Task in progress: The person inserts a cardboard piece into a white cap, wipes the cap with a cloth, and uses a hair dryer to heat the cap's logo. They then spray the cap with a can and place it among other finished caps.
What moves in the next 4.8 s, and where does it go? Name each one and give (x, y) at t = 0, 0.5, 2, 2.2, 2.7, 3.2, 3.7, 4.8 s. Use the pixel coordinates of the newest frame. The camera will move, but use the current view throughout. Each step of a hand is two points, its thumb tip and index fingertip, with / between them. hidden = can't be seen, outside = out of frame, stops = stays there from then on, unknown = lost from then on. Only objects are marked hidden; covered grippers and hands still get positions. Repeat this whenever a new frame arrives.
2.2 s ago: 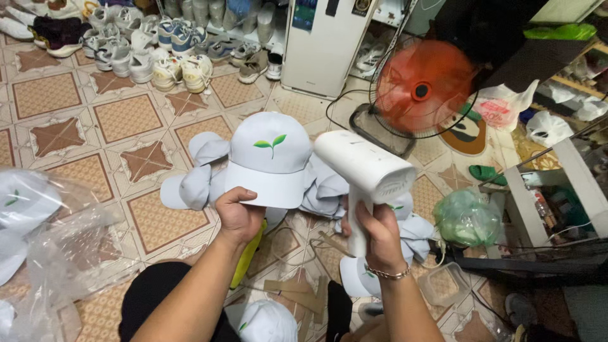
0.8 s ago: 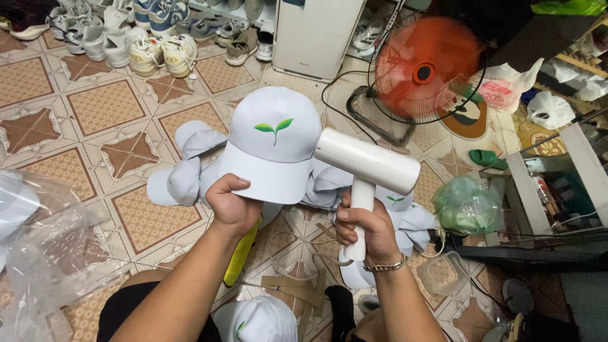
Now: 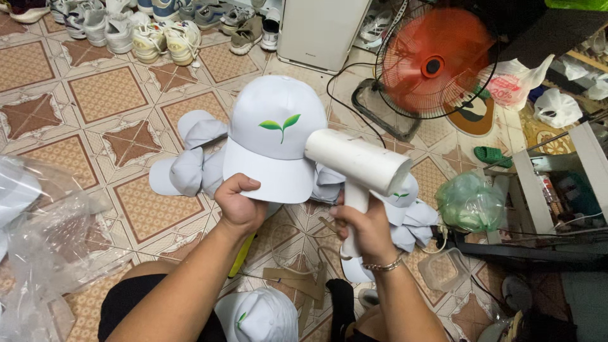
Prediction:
white cap with green sprout logo: (275, 139) (273, 140) (277, 150) (277, 149) (274, 147) (271, 144) (272, 144) (274, 158)
white handheld hair dryer: (357, 172) (342, 181) (345, 184) (371, 166) (358, 174) (341, 184) (357, 177) (364, 172)
left hand: (251, 181)/(265, 153) (250, 183)/(265, 159) (254, 186)/(269, 165) (250, 185)/(265, 160) (243, 184)/(262, 156) (244, 184)/(260, 156) (245, 186)/(259, 159) (245, 189)/(263, 170)
right hand: (333, 212)/(340, 202) (323, 219)/(330, 209) (331, 218)/(339, 198) (342, 206)/(351, 191) (333, 212)/(341, 204) (321, 221)/(329, 212) (329, 215)/(337, 207) (346, 211)/(353, 198)

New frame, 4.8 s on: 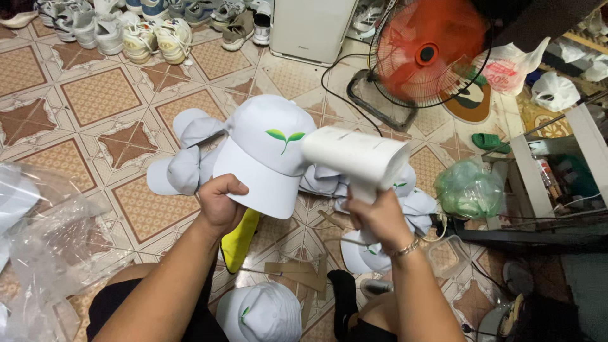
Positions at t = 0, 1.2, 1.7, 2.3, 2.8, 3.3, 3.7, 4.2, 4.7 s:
white cap with green sprout logo: (267, 154) (301, 156) (305, 154) (278, 149) (265, 144) stops
white handheld hair dryer: (358, 165) (383, 152) (390, 156) (390, 152) (344, 176) (339, 179) (332, 187) (354, 171) (341, 183)
left hand: (239, 187)/(256, 167) (259, 182)/(293, 155) (288, 170)/(299, 163) (266, 159)/(287, 157) (268, 165)/(282, 159) (267, 163)/(286, 162) (269, 163)/(283, 163) (269, 167)/(280, 162) (268, 169)/(279, 163)
right hand: (341, 205)/(348, 192) (348, 174)/(352, 172) (351, 171)/(356, 174) (355, 174)/(362, 169) (330, 208)/(336, 186) (332, 212)/(338, 181) (335, 212)/(338, 181) (339, 212)/(344, 194) (340, 213)/(346, 186)

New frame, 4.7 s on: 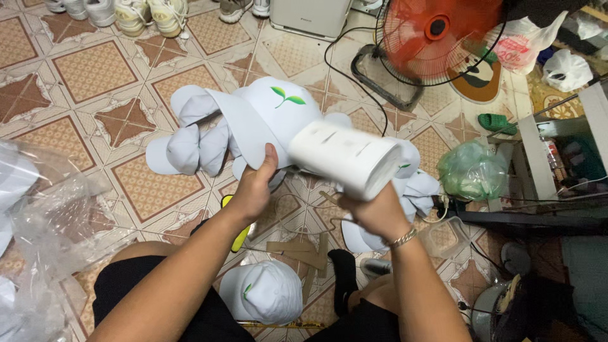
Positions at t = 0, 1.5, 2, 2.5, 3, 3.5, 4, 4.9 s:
white cap with green sprout logo: (268, 122) (266, 117) (261, 119) (266, 120) (275, 123) (275, 128) (281, 131) (325, 157)
white handheld hair dryer: (346, 163) (362, 166) (347, 160) (367, 159) (393, 148) (387, 153) (394, 153) (424, 131)
left hand: (268, 147)/(281, 141) (263, 147)/(275, 147) (261, 143)/(273, 139) (266, 151)/(275, 143) (268, 162)/(278, 154) (267, 162)/(276, 151) (271, 167)/(280, 157) (313, 224)/(320, 199)
right hand: (344, 195)/(351, 166) (354, 205)/(362, 189) (337, 197)/(340, 172) (361, 198)/(370, 181) (378, 196)/(385, 179) (377, 202)/(383, 182) (384, 198)/(390, 182) (395, 151)/(393, 154)

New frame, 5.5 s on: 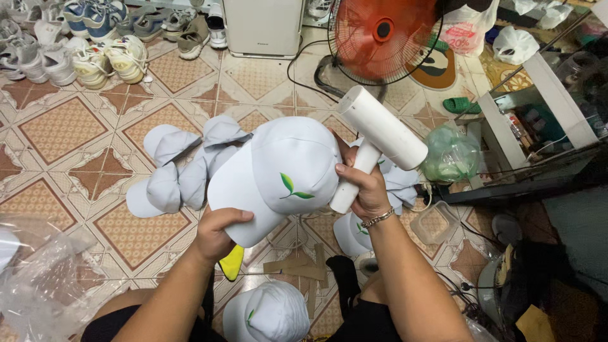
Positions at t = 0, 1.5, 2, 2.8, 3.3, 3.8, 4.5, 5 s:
white cap with green sprout logo: (278, 177) (246, 157) (248, 157) (249, 157) (242, 157) (232, 160) stops
white handheld hair dryer: (378, 137) (319, 169) (331, 152) (335, 151) (314, 172) (314, 161) (307, 168) (310, 156)
left hand: (244, 212)/(255, 191) (238, 191)/(243, 160) (242, 192)/(245, 159) (240, 194)/(243, 159) (238, 191)/(238, 155) (240, 189)/(237, 158) (237, 185)/(231, 157) (246, 189)/(238, 159)
right hand: (339, 169)/(350, 163) (316, 191)/(321, 184) (323, 180)/(329, 174) (326, 182)/(334, 171) (314, 196)/(317, 182) (305, 187)/(312, 176) (300, 191)/(306, 180) (292, 188)/(298, 186)

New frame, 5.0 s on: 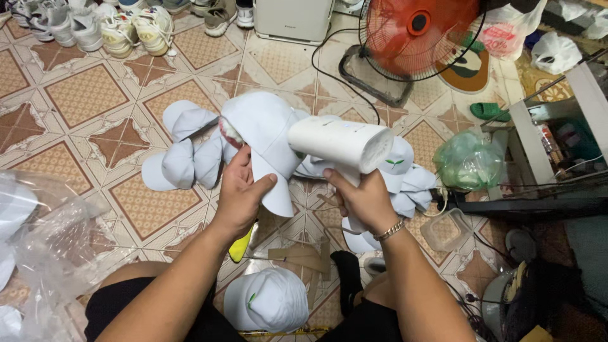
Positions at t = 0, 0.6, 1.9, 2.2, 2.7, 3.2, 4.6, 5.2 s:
white cap with green sprout logo: (262, 145) (264, 147) (288, 156) (279, 156) (272, 157) (267, 154) (262, 138) (260, 137)
white handheld hair dryer: (342, 152) (323, 171) (395, 142) (366, 156) (370, 145) (343, 169) (339, 166) (343, 160)
left hand: (275, 178)/(269, 147) (276, 182)/(270, 146) (254, 153)/(265, 137) (249, 149)/(260, 136) (239, 151)/(254, 135) (229, 148)/(250, 137) (225, 145)/(241, 128) (223, 145)/(239, 129)
right hand: (321, 183)/(326, 181) (317, 192)/(322, 182) (380, 160)/(384, 158) (358, 178)/(362, 167) (359, 175)/(363, 170) (338, 189)/(343, 173) (322, 187)/(326, 181) (321, 191)/(327, 188)

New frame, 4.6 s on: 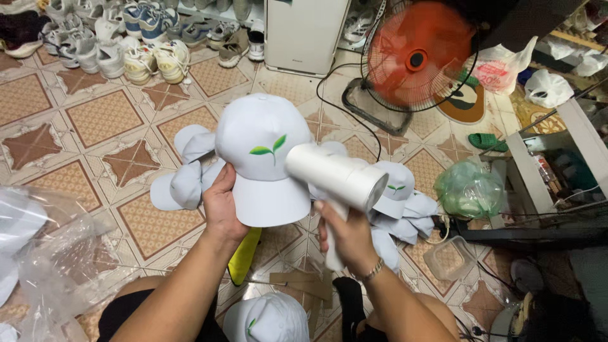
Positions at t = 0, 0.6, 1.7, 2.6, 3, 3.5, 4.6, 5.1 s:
white cap with green sprout logo: (265, 159) (263, 157) (270, 166) (304, 175) (309, 173) (298, 173) (263, 164) (262, 160)
white handheld hair dryer: (336, 185) (340, 180) (350, 176) (395, 162) (399, 169) (380, 170) (338, 185) (346, 177)
left hand: (230, 164)/(246, 149) (228, 165)/(244, 150) (237, 167)/(253, 157) (237, 180)/(281, 166) (299, 213)/(305, 203) (279, 218)/(292, 195) (253, 205)/(267, 188) (255, 208)/(263, 199)
right hand: (321, 204)/(325, 200) (320, 209)/(325, 206) (330, 203)/(333, 197) (358, 177)/(360, 180) (359, 180)/(364, 181) (343, 183)/(349, 185) (333, 215)/(339, 199) (335, 209)/(341, 196)

